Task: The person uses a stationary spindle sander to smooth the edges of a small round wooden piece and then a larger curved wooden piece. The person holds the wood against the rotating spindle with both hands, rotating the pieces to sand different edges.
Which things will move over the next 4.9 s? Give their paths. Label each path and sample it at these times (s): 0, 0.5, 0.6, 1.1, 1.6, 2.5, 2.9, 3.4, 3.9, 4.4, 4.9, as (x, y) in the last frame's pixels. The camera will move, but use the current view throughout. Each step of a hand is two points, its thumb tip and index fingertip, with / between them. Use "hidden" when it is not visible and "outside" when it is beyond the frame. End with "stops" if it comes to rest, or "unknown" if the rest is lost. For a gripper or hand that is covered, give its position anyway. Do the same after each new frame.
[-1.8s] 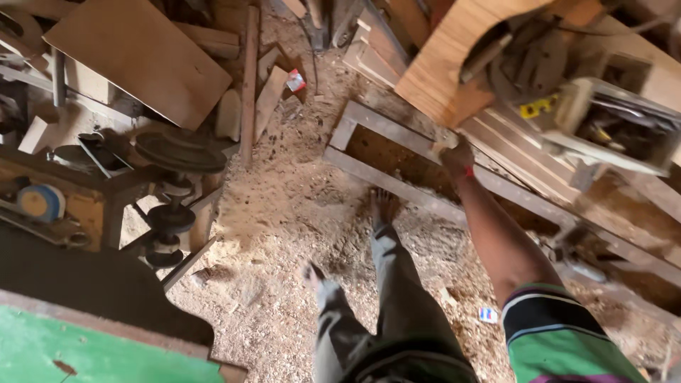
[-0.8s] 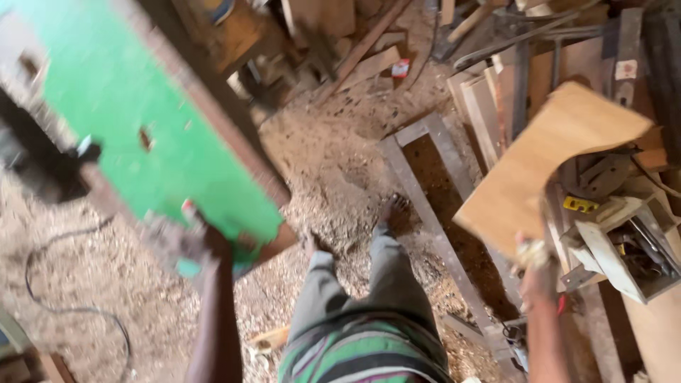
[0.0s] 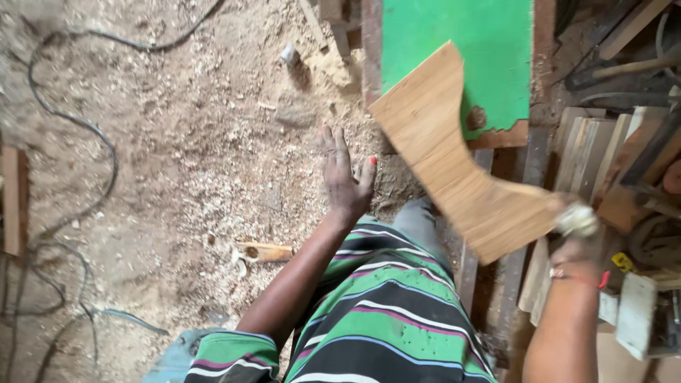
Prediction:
curved wooden board: (452, 181) (486, 151) (501, 141) (525, 97) (503, 109) stops
left hand: (375, 156)/(338, 123) (390, 145)/(370, 114) (395, 146)/(375, 119) (400, 155)/(373, 140) (351, 247)/(368, 244) (466, 17)/outside (451, 12)/outside (449, 12)/outside (444, 38)/(433, 3) (419, 48)/outside (438, 34)/outside
right hand: (572, 206)/(562, 202) (587, 161)/(587, 168) (591, 146)/(590, 150) (616, 75)/(617, 72) (673, 85)/(680, 83) (605, 224)/(621, 216) (597, 211)/(623, 200) (568, 226)/(589, 212) (501, 253)/(516, 248) (586, 200)/(599, 192) (590, 183)/(602, 172)

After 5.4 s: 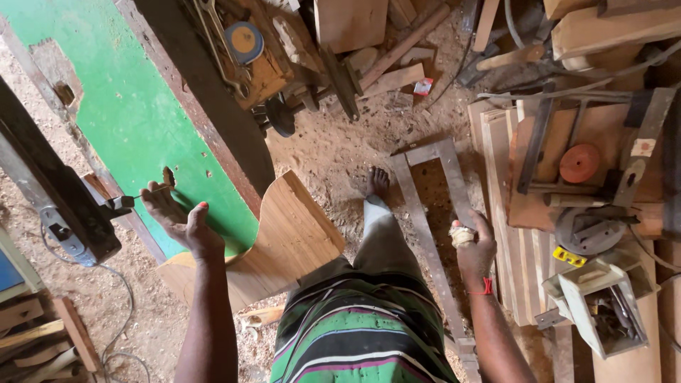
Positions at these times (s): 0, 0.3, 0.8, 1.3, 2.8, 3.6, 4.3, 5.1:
curved wooden board: (261, 263) (261, 263) (261, 263) (261, 263) (261, 263) (303, 274) (256, 250) (231, 252)
left hand: (203, 207)/(143, 189) (203, 208)/(142, 190) (209, 204)/(142, 187) (94, 209)/(92, 199) (126, 168)/(114, 149) (221, 268)/(209, 255) (181, 189)/(188, 186) (174, 174)/(183, 176)
right hand: (458, 224)/(468, 210) (454, 224)/(465, 210) (450, 222)/(460, 207) (443, 207)/(451, 192) (404, 223)/(414, 203) (430, 239)/(434, 229) (370, 241)/(382, 226) (193, 135)/(187, 121)

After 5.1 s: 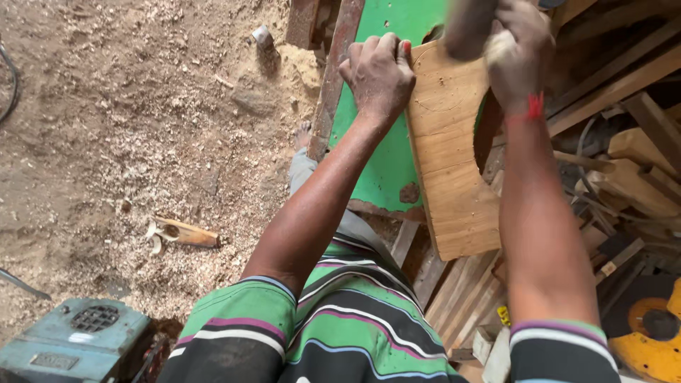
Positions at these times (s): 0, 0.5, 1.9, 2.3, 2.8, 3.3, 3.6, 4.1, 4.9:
curved wooden board: (449, 160) (448, 154) (427, 151) (424, 151) (429, 150) (440, 153) (447, 150) (459, 146) (471, 136)
left hand: (407, 42)/(398, 50) (350, 38)/(352, 32) (412, 4)/(402, 10) (412, 11)/(399, 15) (408, 12)/(397, 16) (399, 15)/(389, 22) (402, 28)/(389, 25) (407, 33)/(393, 29) (403, 52)/(392, 29)
right hand: (491, 29)/(499, 12) (470, 10)/(494, 7) (466, 4)/(471, 20) (462, 8)/(469, 29) (462, 7)/(465, 24) outside/(464, 22) outside/(467, 23) (436, 0)/(461, 15) outside/(453, 2)

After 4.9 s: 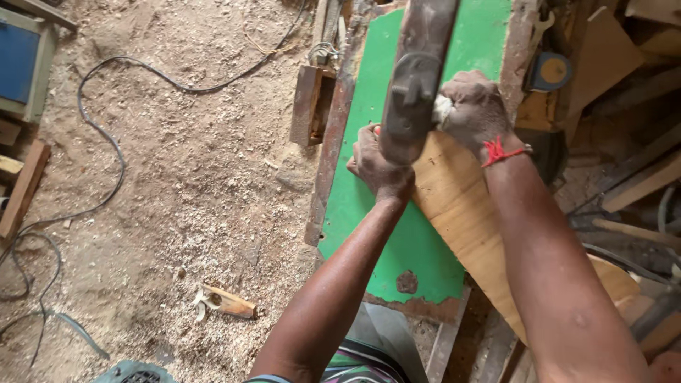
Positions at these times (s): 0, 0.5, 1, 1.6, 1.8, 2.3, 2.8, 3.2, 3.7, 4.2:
curved wooden board: (473, 226) (477, 228) (479, 229) (481, 226) (475, 226) (501, 242) (502, 239) (513, 247) (524, 231) (529, 216)
left hand: (399, 147)/(385, 129) (398, 139)/(384, 126) (397, 135)/(386, 129) (398, 139)/(387, 127) (400, 140)/(384, 126) (403, 136)/(392, 128) (379, 112)/(378, 109) (387, 123)/(385, 101) (383, 122)/(387, 105) (380, 123)/(383, 107)
right hand: (428, 101)/(443, 103) (430, 100)/(444, 102) (429, 99)/(445, 102) (437, 95)/(442, 94) (449, 85)/(457, 77) (448, 118)/(488, 91) (469, 138)/(494, 91) (470, 138)/(495, 107) (454, 120)/(477, 105) (462, 109)/(463, 92)

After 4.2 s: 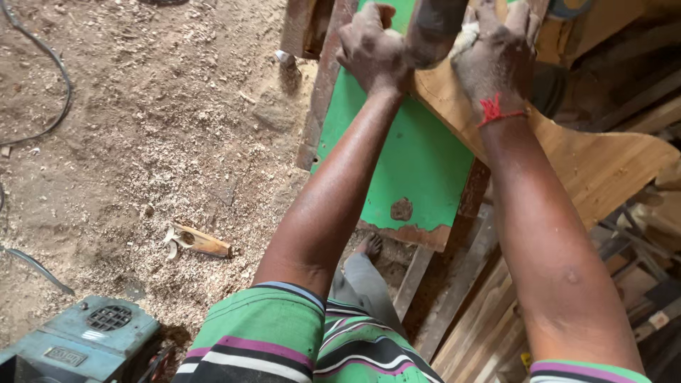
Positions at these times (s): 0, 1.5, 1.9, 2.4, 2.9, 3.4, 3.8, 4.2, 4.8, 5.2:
curved wooden board: (527, 147) (541, 124) (542, 125) (542, 119) (542, 111) (547, 103) (545, 105) (552, 101) (543, 123) (538, 123)
left hand: (384, 35)/(390, 15) (410, 23)/(398, 15) (394, 31)/(402, 12) (406, 22)/(399, 14) (393, 31)/(399, 12) (422, 13)/(399, 13) (398, 28)/(397, 12) (418, 10)/(399, 11) (396, 28)/(402, 12) (400, 19)/(403, 10)
right hand: (477, 24)/(480, 4) (459, 20)/outside (467, 18)/(491, 0) (455, 14)/outside (461, 7)/outside (462, 5)/outside (464, 3)/outside (456, 9)/outside (458, 18)/outside (456, 14)/outside

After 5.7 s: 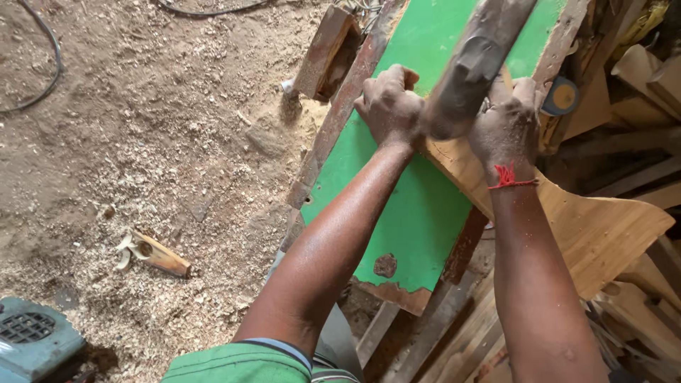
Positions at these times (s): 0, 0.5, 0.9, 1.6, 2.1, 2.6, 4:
curved wooden board: (527, 210) (522, 209) (522, 206) (522, 206) (526, 200) (519, 195) (522, 196)
left hand: (404, 92)/(414, 80) (425, 85)/(411, 82) (420, 86)/(407, 85) (428, 88)/(404, 87) (427, 94)/(398, 79) (415, 79)/(394, 72) (423, 87)/(402, 79)
right hand: (477, 93)/(487, 72) (453, 90)/(482, 69) (462, 95)/(485, 54) (458, 92)/(481, 53) (451, 88)/(474, 57) (453, 89)/(470, 65) (466, 89)/(473, 87)

